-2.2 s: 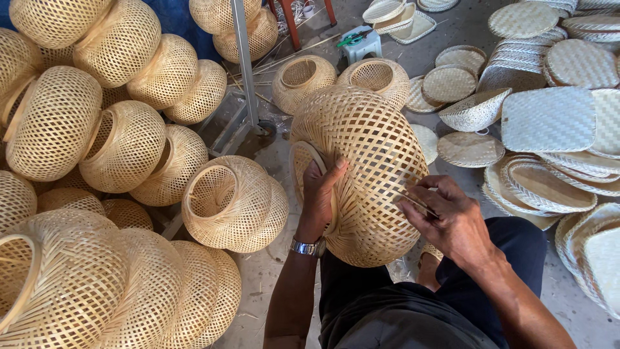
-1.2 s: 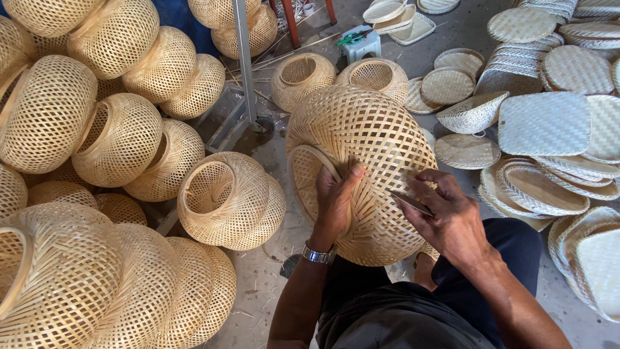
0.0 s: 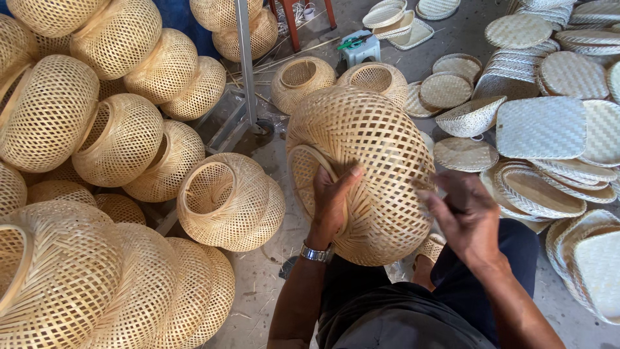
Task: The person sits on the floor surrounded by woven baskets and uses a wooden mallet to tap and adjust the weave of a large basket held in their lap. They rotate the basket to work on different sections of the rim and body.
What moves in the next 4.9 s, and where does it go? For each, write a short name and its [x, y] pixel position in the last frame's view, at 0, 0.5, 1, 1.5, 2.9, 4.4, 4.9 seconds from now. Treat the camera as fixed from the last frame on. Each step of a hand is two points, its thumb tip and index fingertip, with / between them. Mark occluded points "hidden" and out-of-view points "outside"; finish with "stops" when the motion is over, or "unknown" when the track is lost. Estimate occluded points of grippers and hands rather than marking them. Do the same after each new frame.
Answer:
large round woven bamboo basket: [359, 174] [360, 172] [366, 178] [368, 179] [366, 175] [372, 160] [380, 166]
knife with wooden handle: [457, 197] [462, 207] [414, 207] [403, 208] [408, 198] [488, 193] [460, 206]
left hand: [356, 170]/[353, 158] [345, 168]/[343, 157] [366, 179]/[359, 165] [374, 182]/[366, 162] [380, 184]/[376, 170] [363, 159]/[355, 148] [358, 159]/[355, 148]
right hand: [427, 195]/[430, 179] [428, 203]/[437, 189] [403, 209]/[405, 184] [401, 219]/[405, 188] [406, 204]/[410, 177] [449, 188]/[462, 170] [425, 210]/[443, 172]

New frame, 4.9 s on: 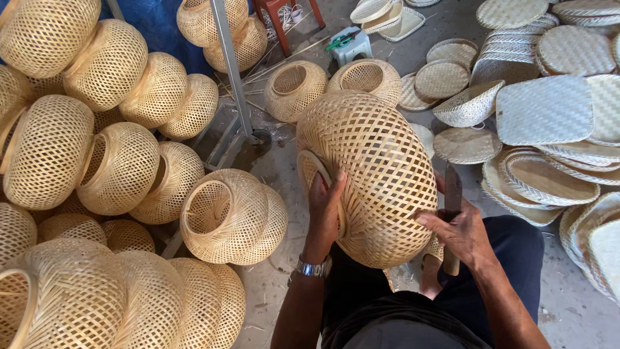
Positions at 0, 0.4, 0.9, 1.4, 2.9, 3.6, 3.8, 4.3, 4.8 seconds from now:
large round woven bamboo basket: [366, 177] [369, 172] [397, 165] [409, 174] [353, 160] [367, 190] [367, 194] [363, 182] [360, 184]
knife with wooden handle: [452, 211] [452, 209] [503, 198] [485, 202] [462, 202] [420, 197] [413, 198] [465, 188] [437, 214]
left hand: [340, 174]/[339, 161] [350, 174]/[345, 159] [370, 157]/[368, 142] [377, 159]/[379, 149] [333, 183]/[333, 175] [335, 186]/[342, 174] [334, 187]/[342, 176] [326, 191]/[333, 177] [309, 184]/[319, 175]
right hand: [416, 218]/[433, 176] [418, 216]/[434, 176] [457, 214]/[456, 195] [441, 225]/[442, 184] [451, 196]/[439, 185] [393, 224]/[384, 191] [392, 225]/[382, 194] [424, 197]/[433, 169] [407, 229]/[424, 173]

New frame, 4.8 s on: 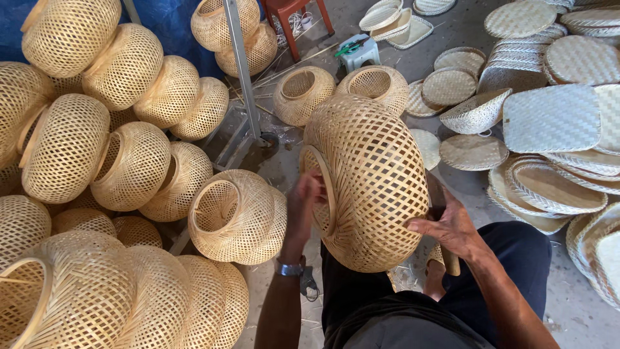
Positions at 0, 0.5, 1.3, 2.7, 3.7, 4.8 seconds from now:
large round woven bamboo basket: [364, 182] [361, 172] [345, 173] [345, 177] [358, 177] [363, 189]
knife with wooden handle: [441, 213] [453, 223] [410, 190] [398, 197] [438, 193] [411, 196]
left hand: [315, 181]/[325, 173] [333, 165]/[329, 150] [337, 172]/[333, 158] [350, 177]/[344, 164] [335, 183]/[332, 166] [329, 193]/[329, 174]
right hand: [410, 227]/[428, 173] [423, 224]/[433, 188] [391, 217]/[384, 181] [387, 227]/[380, 191] [402, 215]/[405, 180] [388, 233]/[381, 188]

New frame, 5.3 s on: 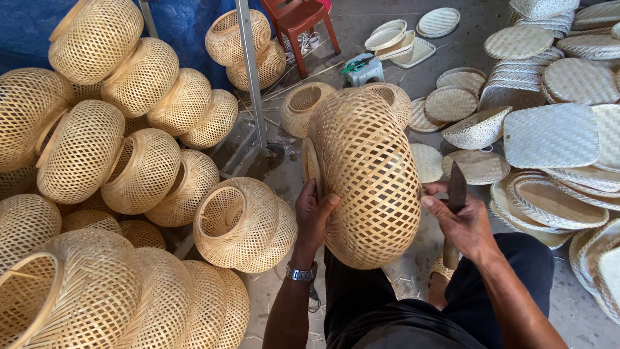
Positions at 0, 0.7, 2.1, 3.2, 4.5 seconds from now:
large round woven bamboo basket: [362, 177] [349, 169] [377, 174] [355, 115] [341, 107]
knife with wooden handle: [455, 204] [417, 213] [478, 238] [445, 204] [444, 202]
left hand: [333, 197]/[332, 180] [340, 203]/[331, 189] [336, 159]/[341, 156] [365, 158]/[345, 143] [363, 166]/[336, 144]
right hand: [426, 201]/[423, 189] [390, 224]/[390, 200] [475, 212]/[466, 195] [420, 186]/[438, 149] [424, 195]/[435, 151]

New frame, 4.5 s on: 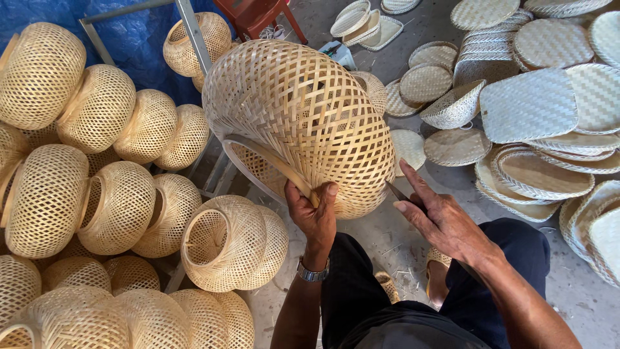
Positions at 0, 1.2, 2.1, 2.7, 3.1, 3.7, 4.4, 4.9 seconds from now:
large round woven bamboo basket: [299, 128] [325, 145] [324, 153] [327, 166] [294, 141] [290, 139] [317, 168] [323, 181]
knife with wooden handle: [420, 213] [415, 222] [459, 245] [438, 252] [426, 235] [430, 236] [452, 227] [427, 223]
left hand: [332, 187]/[301, 167] [321, 187]/[308, 165] [321, 184]/[311, 167] [320, 184]/[313, 173] [326, 191]/[298, 170] [332, 196]/[302, 174] [313, 195]/[306, 183] [337, 205]/[332, 199]
right hand: [398, 209]/[405, 160] [396, 221]/[399, 166] [417, 210]/[422, 169] [405, 221]/[411, 182] [394, 217]/[408, 172] [393, 216]/[400, 176] [440, 185]/[442, 166] [384, 216]/[396, 156]

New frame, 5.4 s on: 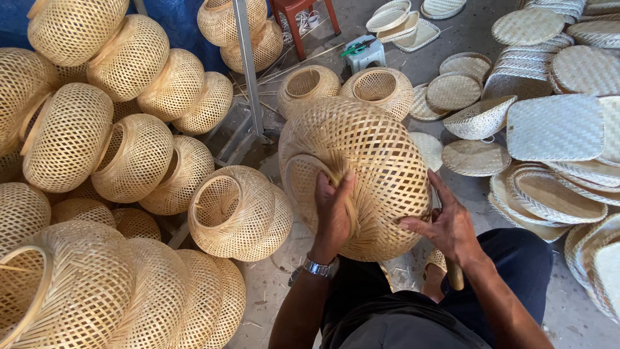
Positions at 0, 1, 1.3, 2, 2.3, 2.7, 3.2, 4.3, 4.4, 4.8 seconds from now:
large round woven bamboo basket: [355, 177] [362, 165] [362, 165] [351, 163] [368, 161] [371, 168] [360, 168] [382, 186] stops
knife with wooden handle: [446, 238] [446, 220] [446, 218] [472, 201] [477, 191] [441, 214] [434, 214] [463, 212] [449, 212] [432, 203]
left hand: [343, 175]/[340, 162] [360, 181]/[344, 165] [361, 180]/[346, 167] [357, 179]/[342, 165] [347, 171]/[344, 149] [360, 177]/[353, 160] [367, 184]/[354, 166] [359, 183]/[359, 163] [363, 183]/[363, 164] [365, 183]/[364, 165]
right hand: [403, 226]/[431, 173] [407, 224]/[416, 200] [407, 222]/[418, 201] [432, 202]/[434, 177] [441, 202]/[438, 177] [414, 211]/[418, 193] [415, 213]/[421, 195] [425, 233]/[424, 196] [415, 231]/[412, 198] [407, 228]/[410, 195]

